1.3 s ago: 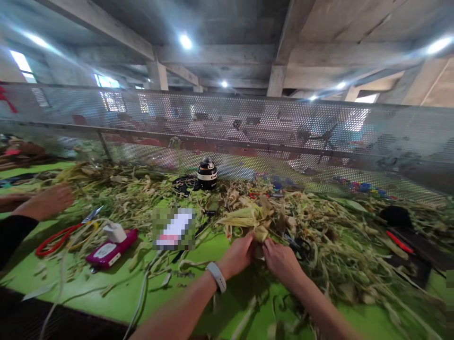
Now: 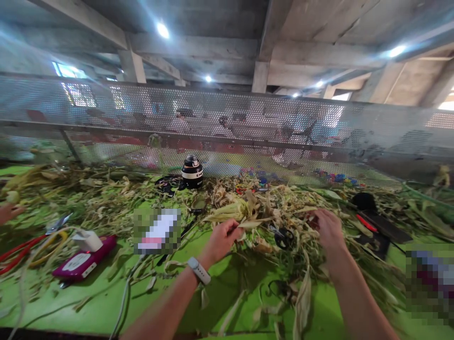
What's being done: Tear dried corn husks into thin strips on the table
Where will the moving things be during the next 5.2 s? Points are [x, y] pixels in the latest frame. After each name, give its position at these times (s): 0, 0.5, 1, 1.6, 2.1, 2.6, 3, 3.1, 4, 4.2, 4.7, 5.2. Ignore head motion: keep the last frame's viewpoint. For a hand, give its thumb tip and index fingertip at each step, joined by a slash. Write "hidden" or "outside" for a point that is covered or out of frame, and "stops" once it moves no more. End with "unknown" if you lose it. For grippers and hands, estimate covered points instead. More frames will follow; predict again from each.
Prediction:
dried corn husk piece: [248, 225] [240, 213] [249, 235] [250, 234] [251, 239] [253, 242] [249, 239] [249, 236] [237, 222] [251, 237] [251, 235] [258, 240]
left hand: [241, 227]/[240, 233] [241, 223]/[235, 232] [253, 238]/[250, 247] [248, 239]/[245, 246] [249, 247]/[251, 251] [250, 248]/[256, 250] [246, 243]/[246, 248] [245, 242]/[244, 248] [235, 226]/[234, 234] [249, 238]/[245, 244] [253, 237]/[248, 247] [257, 249]/[254, 248]
right hand: [312, 209]/[312, 211] [279, 222]/[277, 205] [253, 235]/[253, 244] [251, 241]/[253, 249] [250, 245]/[257, 253] [252, 247]/[253, 256] [252, 243]/[251, 247] [252, 242]/[251, 246] [328, 223]/[326, 234] [258, 239]/[262, 245] [248, 243]/[254, 247] [249, 243]/[251, 246]

